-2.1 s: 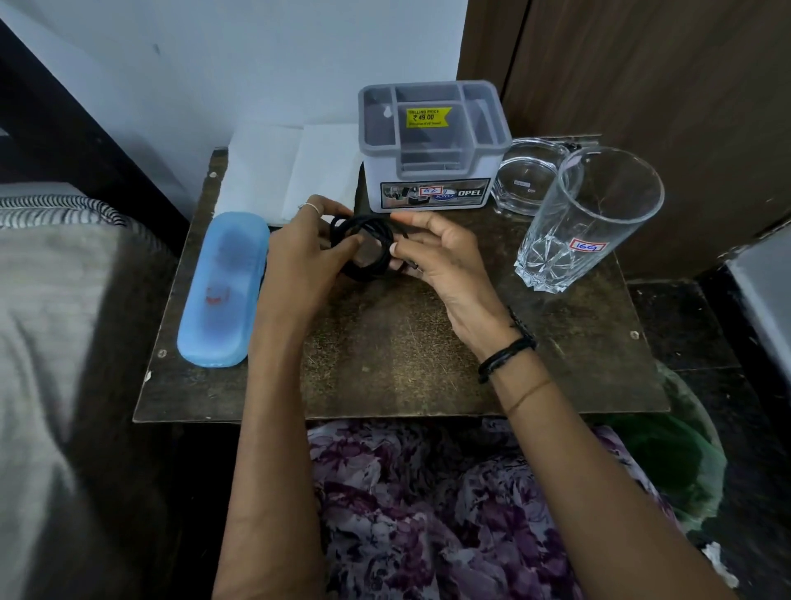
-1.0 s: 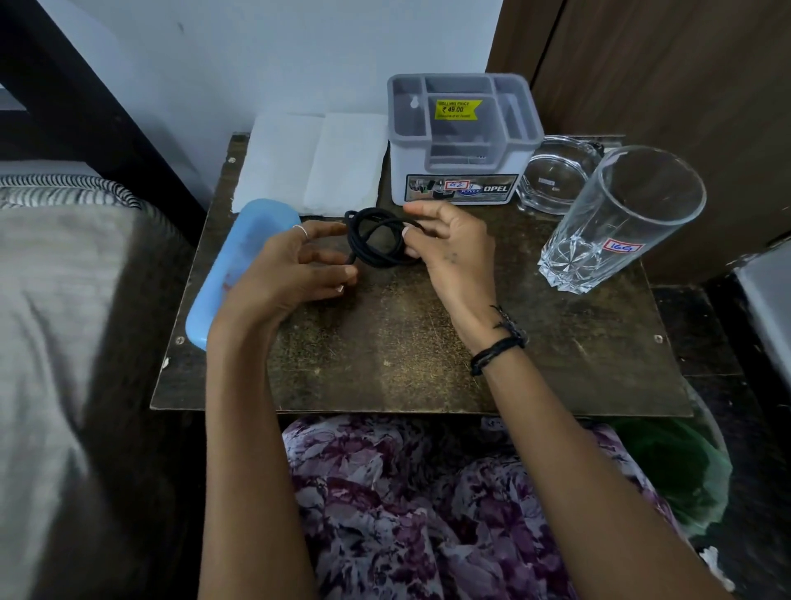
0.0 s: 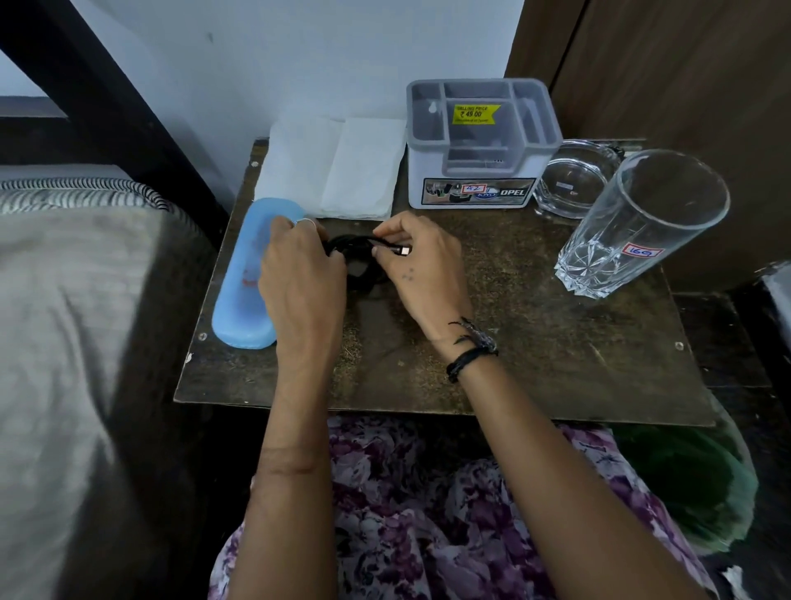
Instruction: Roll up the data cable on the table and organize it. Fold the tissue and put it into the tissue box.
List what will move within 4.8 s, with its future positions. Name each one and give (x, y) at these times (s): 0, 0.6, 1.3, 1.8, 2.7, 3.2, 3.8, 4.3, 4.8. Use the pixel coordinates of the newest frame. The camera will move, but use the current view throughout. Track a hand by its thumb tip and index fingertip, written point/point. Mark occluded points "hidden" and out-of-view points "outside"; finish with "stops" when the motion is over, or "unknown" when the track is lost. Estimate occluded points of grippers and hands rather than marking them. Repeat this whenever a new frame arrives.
black coiled data cable: (357, 260) (354, 254) (337, 253) stops
stack of white tissues: (331, 166) (331, 166) (331, 166) (337, 160) (347, 101) (459, 299) (485, 284) (518, 243) (517, 256)
left hand: (323, 247)/(316, 233) (322, 237)/(312, 222) (382, 226)/(385, 221) (295, 177)/(281, 166) (328, 124)/(314, 106) (439, 304)/(385, 268) (457, 295)/(451, 269) (494, 276)/(486, 232) (485, 271)/(465, 210)
right hand: (375, 245)/(372, 233) (381, 237)/(382, 234) (404, 226)/(398, 224) (370, 170)/(384, 148) (370, 146)/(421, 81) (486, 312)/(539, 273) (490, 299)/(535, 245) (497, 283)/(546, 220) (534, 273)/(589, 184)

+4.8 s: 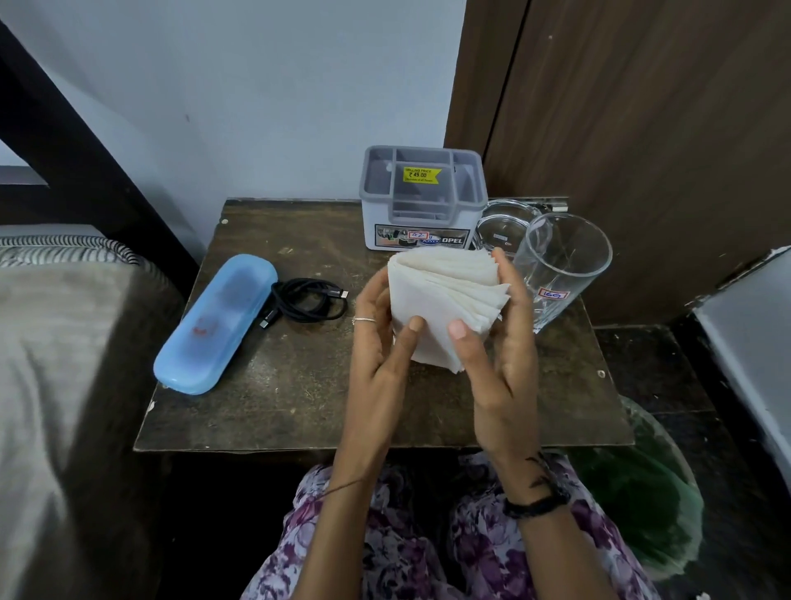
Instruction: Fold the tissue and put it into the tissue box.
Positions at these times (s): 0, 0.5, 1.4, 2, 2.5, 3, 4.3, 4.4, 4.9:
stack of white tissues: (445, 301) (416, 328) (374, 322) (400, 317) (389, 311) (409, 313) (421, 284) (433, 281) (448, 287)
left hand: (423, 314)/(403, 263) (395, 311)/(387, 294) (365, 327)/(367, 298) (375, 318)/(385, 285) (378, 311)/(373, 280) (383, 328)/(374, 284) (408, 321)/(405, 285) (416, 318)/(414, 282) (414, 338)/(422, 303)
right hand: (454, 315)/(493, 243) (441, 343)/(444, 278) (409, 352)/(422, 299) (420, 350)/(439, 283) (380, 372)/(414, 298) (424, 346)/(416, 318) (432, 336)/(432, 304) (442, 326)/(442, 302) (449, 341)/(451, 299)

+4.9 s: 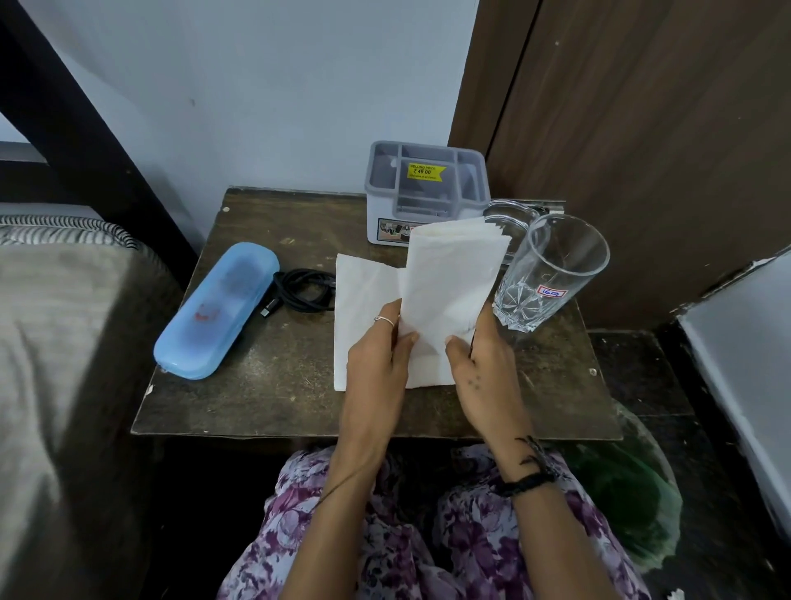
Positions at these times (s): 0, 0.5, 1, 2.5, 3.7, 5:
stack of white tissues: (450, 282) (455, 171) (447, 101) (440, 138) (421, 106) (421, 106)
stack of white tissues: (368, 312) (368, 312) (368, 312) (368, 312) (448, 321) (435, 177)
left hand: (415, 330)/(423, 297) (412, 238)/(416, 229) (418, 167)/(408, 160) (414, 178)/(393, 156) (422, 332)/(431, 325) (411, 253)/(414, 240)
right hand: (449, 335)/(452, 294) (457, 235)/(453, 215) (461, 157)/(455, 146) (443, 171)/(462, 153) (491, 301)/(470, 305) (443, 222)/(442, 207)

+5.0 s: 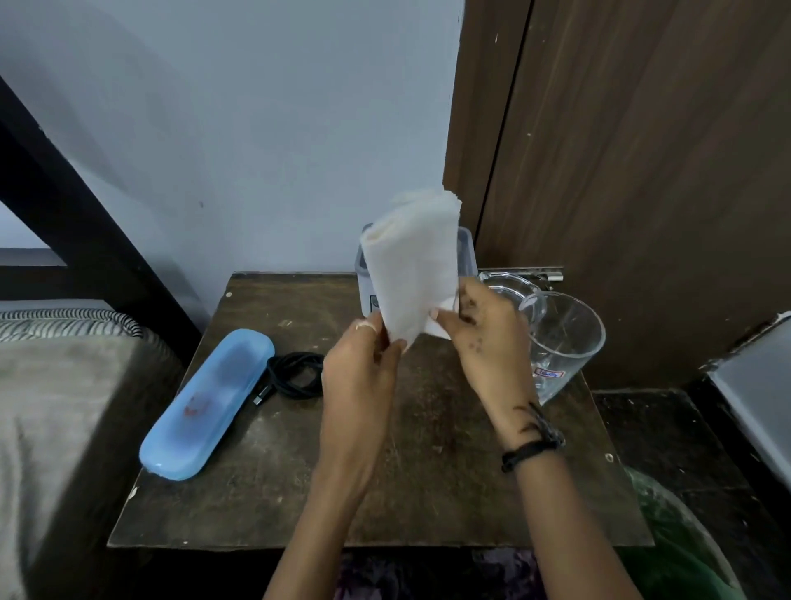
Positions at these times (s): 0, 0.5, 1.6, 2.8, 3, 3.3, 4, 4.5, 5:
stack of white tissues: (413, 270) (432, 193) (438, 217) (431, 236) (427, 233) (423, 250) stops
left hand: (400, 338)/(402, 324) (384, 253)/(389, 237) (383, 281)/(395, 257) (397, 266)/(392, 264) (401, 251)/(393, 247) (396, 268)/(387, 270) (396, 257)/(385, 256) (432, 269)/(432, 268) (500, 420)/(493, 379)
right hand: (430, 305)/(429, 290) (442, 240)/(439, 236) (445, 270)/(439, 268) (427, 271)/(447, 265) (412, 261)/(429, 255) (420, 265)/(444, 276) (427, 254)/(442, 256) (428, 263)/(426, 260) (565, 395)/(601, 383)

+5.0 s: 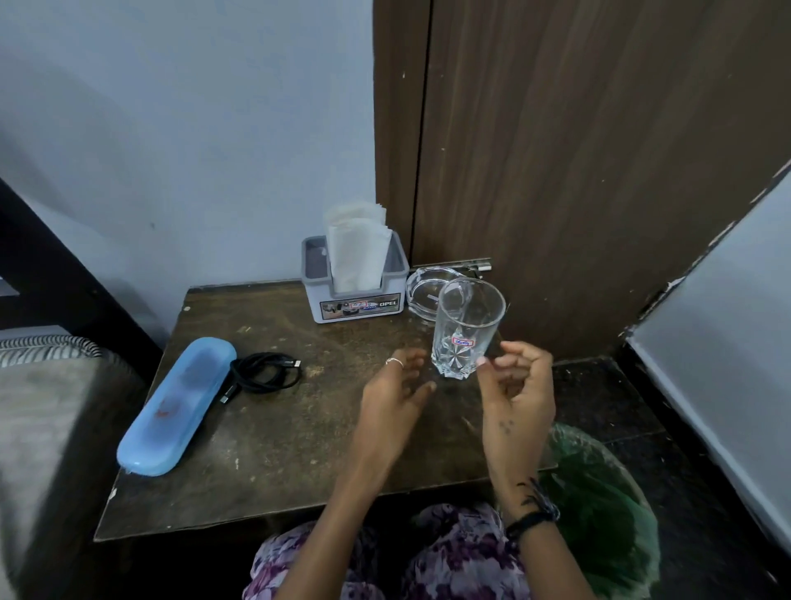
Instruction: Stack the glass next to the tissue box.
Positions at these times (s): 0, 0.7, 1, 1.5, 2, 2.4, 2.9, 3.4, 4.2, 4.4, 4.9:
tall clear drinking glass: (466, 329) (464, 314) (466, 271) (453, 255) (441, 260) stops
left hand: (434, 386)/(427, 354) (480, 354)/(444, 313) (485, 308)/(448, 270) (460, 286)/(432, 253) (452, 292)/(418, 256) (453, 292)/(420, 258) (446, 297)/(415, 271) (435, 317)/(415, 288) (443, 318)/(413, 277) (441, 319)/(409, 277) (389, 378)/(373, 338)
right hand: (478, 357)/(499, 343) (435, 353)/(478, 312) (443, 310)/(478, 276) (444, 287)/(462, 268) (436, 291)/(458, 268) (433, 292)/(455, 268) (431, 301)/(476, 261) (444, 321)/(475, 284) (444, 308)/(465, 271) (443, 307)/(465, 269) (393, 373)/(420, 328)

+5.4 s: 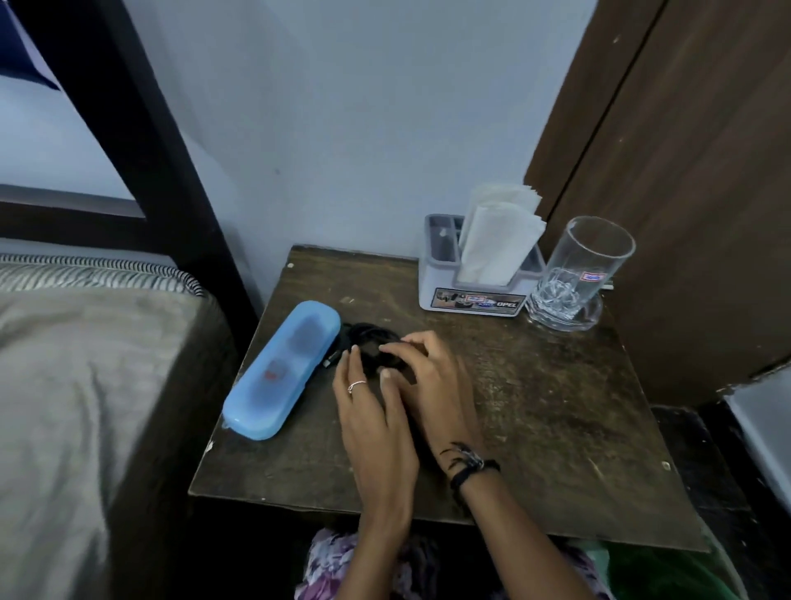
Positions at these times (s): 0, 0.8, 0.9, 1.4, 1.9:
black coiled data cable: (368, 345) (383, 275) stops
light blue plastic case: (282, 369) (282, 369) (282, 369) (289, 357) (312, 311)
left hand: (381, 371)/(352, 338) (413, 298)/(397, 289) (402, 308)/(404, 304) (272, 376)/(253, 351) (316, 345)/(296, 324)
right hand: (387, 368)/(381, 345) (393, 305)/(386, 273) (391, 319)/(382, 281) (272, 414)/(279, 345) (304, 351)/(307, 300)

